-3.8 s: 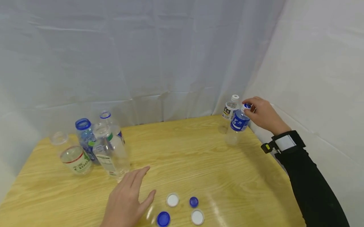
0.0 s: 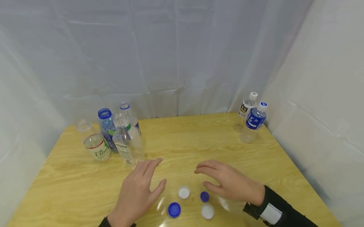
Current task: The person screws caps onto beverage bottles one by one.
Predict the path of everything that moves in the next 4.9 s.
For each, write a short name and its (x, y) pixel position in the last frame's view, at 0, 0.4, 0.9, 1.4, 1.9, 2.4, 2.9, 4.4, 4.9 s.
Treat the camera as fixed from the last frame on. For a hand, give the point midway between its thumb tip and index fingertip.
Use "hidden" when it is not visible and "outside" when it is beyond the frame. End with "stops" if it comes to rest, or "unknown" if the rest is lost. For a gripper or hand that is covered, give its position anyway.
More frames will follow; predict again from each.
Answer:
tall clear bottle with green and white label: (129, 141) (129, 141) (129, 141) (129, 141) (129, 141) (129, 141) (128, 141) (143, 157) (147, 159)
left hand: (159, 168) (148, 153) (118, 124) (121, 127) (124, 133) (125, 135) (124, 135) (142, 154) (146, 155)
right hand: (194, 176) (194, 178) (195, 181) (195, 182) (194, 182) (194, 182) (192, 181) (177, 191) (176, 192)

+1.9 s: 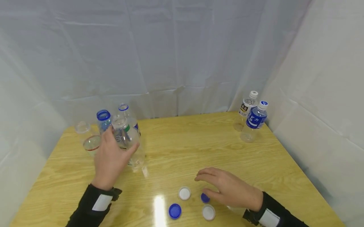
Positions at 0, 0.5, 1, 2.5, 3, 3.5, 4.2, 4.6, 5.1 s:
tall clear bottle with green and white label: (127, 143) (128, 142) (126, 143) (141, 160) (145, 162) (154, 165) (164, 167) stops
white bottle cap: (184, 194) (184, 194) (184, 194) (185, 194) (184, 194) (187, 172) (188, 149) (181, 147) (180, 149)
left hand: (123, 134) (124, 137) (123, 137) (140, 156) (144, 157) (152, 161) (161, 166) stops
right hand: (194, 183) (194, 183) (192, 182) (177, 192) (176, 193) (177, 172) (180, 148) (177, 149) (176, 152)

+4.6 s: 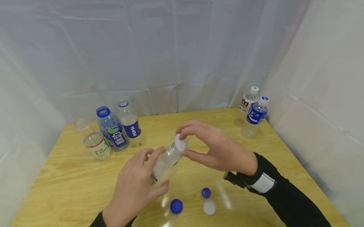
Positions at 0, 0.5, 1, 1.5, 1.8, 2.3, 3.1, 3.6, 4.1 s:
tall clear bottle with green and white label: (166, 163) (165, 163) (166, 165) (166, 167) (167, 168) (167, 167) (167, 169) stops
white bottle cap: (181, 143) (181, 146) (182, 150) (182, 153) (185, 155) (185, 153) (185, 156) (187, 160) (188, 157)
left hand: (163, 163) (162, 162) (164, 163) (164, 166) (166, 167) (165, 166) (166, 169) stops
right hand: (177, 145) (177, 148) (174, 151) (176, 156) (177, 160) (176, 154) (179, 160) (178, 163) (175, 156)

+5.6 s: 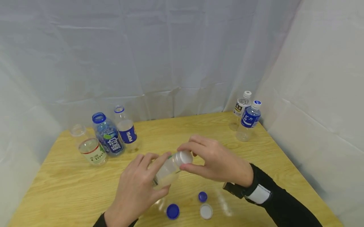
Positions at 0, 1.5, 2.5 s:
tall clear bottle with green and white label: (168, 170) (201, 130) (227, 115)
white bottle cap: (185, 158) (216, 110) (237, 93)
left hand: (166, 167) (157, 160) (156, 162)
right hand: (175, 159) (204, 110) (225, 94)

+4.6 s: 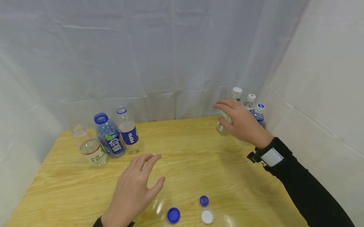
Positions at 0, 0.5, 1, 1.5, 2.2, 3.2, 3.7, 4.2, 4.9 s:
left hand: (159, 166) (159, 166) (158, 167) (132, 152) (116, 131) (123, 115) (124, 119) (126, 120) (133, 123)
right hand: (210, 113) (193, 145) (180, 173) (179, 179) (180, 184) (185, 187) (186, 187) (188, 186) (191, 184)

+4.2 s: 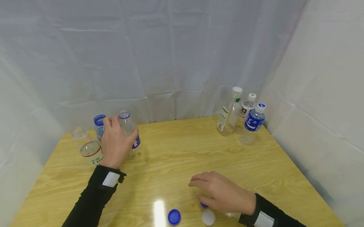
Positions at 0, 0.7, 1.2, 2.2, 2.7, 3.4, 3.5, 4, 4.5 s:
Pepsi bottle: (130, 133) (133, 136) (137, 147) (151, 174) (154, 178) (161, 183) (162, 183) (167, 184) (165, 183)
small blue bottle cap: (204, 204) (204, 204) (204, 204) (204, 204) (204, 198) (201, 183) (199, 179) (191, 167) (182, 170)
left hand: (125, 122) (132, 126) (141, 138) (157, 165) (160, 169) (166, 173) (167, 174) stops
right hand: (188, 188) (191, 186) (192, 188) (193, 196) (196, 199) (192, 184) (192, 179) (186, 170) (176, 171)

